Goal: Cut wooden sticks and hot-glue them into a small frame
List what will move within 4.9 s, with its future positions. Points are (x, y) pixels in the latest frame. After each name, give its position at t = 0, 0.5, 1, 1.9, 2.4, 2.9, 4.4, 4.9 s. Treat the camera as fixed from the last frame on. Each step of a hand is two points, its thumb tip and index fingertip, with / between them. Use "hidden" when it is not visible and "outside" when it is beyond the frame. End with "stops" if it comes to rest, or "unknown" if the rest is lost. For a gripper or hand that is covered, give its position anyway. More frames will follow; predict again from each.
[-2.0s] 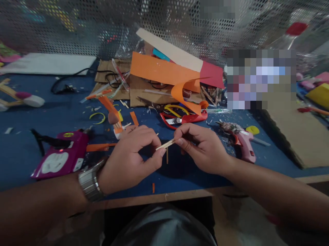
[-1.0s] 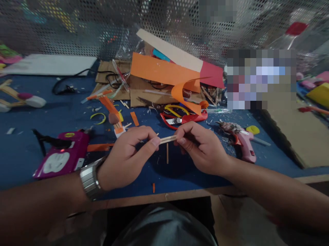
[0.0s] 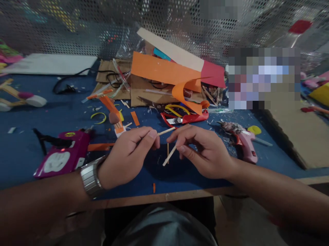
pale wooden stick: (170, 156) (168, 163) (171, 145) (172, 156) (171, 155) (170, 149) stops
left hand: (156, 129)/(154, 150) (157, 133)/(153, 154) (163, 143)/(147, 158) (167, 147)/(160, 159) (172, 154)/(166, 163) (171, 153)/(166, 159) (169, 152)/(162, 163) (168, 151)/(160, 160)
right hand: (177, 147)/(178, 150) (173, 154)/(174, 157) (178, 137)/(180, 140) (173, 145)/(172, 147) (171, 147)/(171, 149) (170, 152)/(171, 150) (172, 153)/(174, 155) (172, 154)/(173, 156)

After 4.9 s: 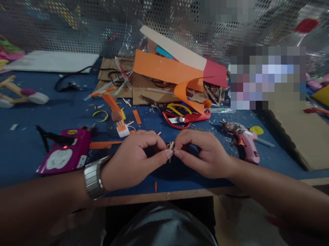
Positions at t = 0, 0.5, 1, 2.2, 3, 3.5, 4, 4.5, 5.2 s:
pale wooden stick: (172, 147) (173, 151) (173, 151) (178, 165) (175, 155) (175, 160) stops
left hand: (170, 149)/(162, 159) (175, 153)/(165, 159) (172, 147)/(170, 150) (189, 180)/(175, 162) (184, 174)/(175, 141) (187, 181)/(177, 152) (183, 178)/(176, 152) (182, 181)/(177, 149) (181, 183)/(176, 143)
right hand: (174, 153)/(176, 155) (175, 150)/(178, 151) (173, 152)/(175, 152) (177, 164)/(175, 161) (176, 169)/(167, 154) (176, 168)/(170, 166) (177, 167)/(173, 165) (178, 161)/(175, 160) (180, 152)/(180, 152)

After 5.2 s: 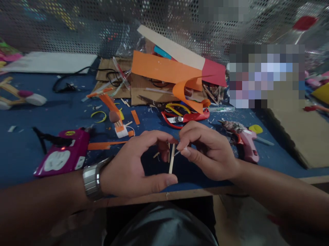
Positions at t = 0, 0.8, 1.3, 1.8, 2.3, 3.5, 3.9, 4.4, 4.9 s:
right hand: (178, 153)/(178, 153) (175, 161)/(170, 159) (176, 154)/(175, 153) (179, 144)/(180, 144) (182, 150)/(178, 143) (179, 143)/(181, 145) (180, 140)/(184, 141) (180, 143)/(179, 139) (175, 146)/(173, 148)

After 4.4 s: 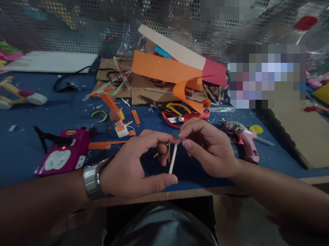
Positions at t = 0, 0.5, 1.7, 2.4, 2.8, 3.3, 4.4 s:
pale wooden stick: (173, 159) (173, 159) (173, 156) (152, 129) (151, 127) (148, 127) (152, 132)
left hand: (179, 181)/(178, 143) (180, 181)/(176, 142) (180, 177)/(178, 143) (155, 138)/(159, 122) (149, 135)/(157, 123) (147, 135)/(154, 122) (156, 142)/(158, 125)
right hand: (181, 143)/(179, 139) (175, 145)/(173, 147) (181, 134)/(183, 138) (173, 143)/(168, 133) (194, 237)/(188, 208) (164, 155)/(160, 157) (213, 183)/(205, 178)

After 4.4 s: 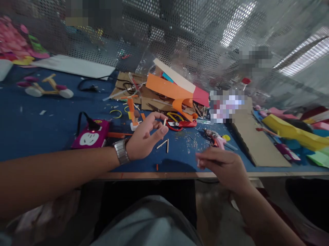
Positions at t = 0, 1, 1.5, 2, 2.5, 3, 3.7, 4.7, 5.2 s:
pale wooden stick: (164, 123) (166, 124) (165, 124) (166, 123) (167, 123) (173, 137) (172, 140) (171, 142) (171, 143)
pale wooden stick: (162, 144) (162, 144) (165, 144) (169, 143) (173, 136) (178, 126) (187, 125) (188, 126) (188, 128)
pale wooden stick: (168, 146) (168, 146) (167, 150) (170, 148) (174, 143) stops
left hand: (170, 125)/(167, 121) (171, 127)/(167, 122) (170, 126)/(167, 122) (168, 127)/(168, 122) (170, 128)/(169, 121) (177, 148)/(174, 132) (174, 150)/(175, 136) (174, 146)/(173, 139) (174, 150)/(175, 141)
right hand: (197, 159)/(193, 157) (181, 150)/(172, 150) (174, 146)/(170, 149) (176, 147)/(173, 151) (176, 137)/(172, 140) (177, 133)/(180, 137) (178, 139)/(177, 136) (176, 142)/(185, 140) (176, 142)/(184, 144)

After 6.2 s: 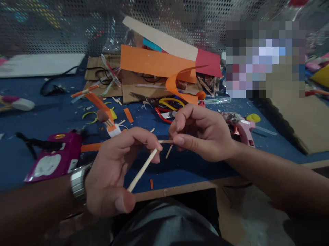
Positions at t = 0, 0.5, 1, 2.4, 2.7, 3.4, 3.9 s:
pale wooden stick: (142, 170) (141, 170) (142, 170) (156, 139) (161, 144) (157, 139) (153, 136)
pale wooden stick: (167, 141) (166, 141) (166, 140) (167, 147) (159, 144) stops
pink hot glue gun: (244, 128) (244, 128) (244, 128) (244, 128) (244, 128) (285, 119) hidden
left hand: (127, 210)/(158, 148) (130, 229)/(157, 148) (139, 214)/(158, 146) (165, 155)/(158, 125) (168, 158)/(164, 130) (163, 152)/(159, 126) (161, 151)/(154, 122)
right hand: (168, 155)/(182, 132) (168, 137)/(177, 132) (184, 121)/(186, 143) (178, 141)/(176, 142) (237, 115)/(250, 120) (270, 126)/(272, 121) (235, 106)/(229, 103)

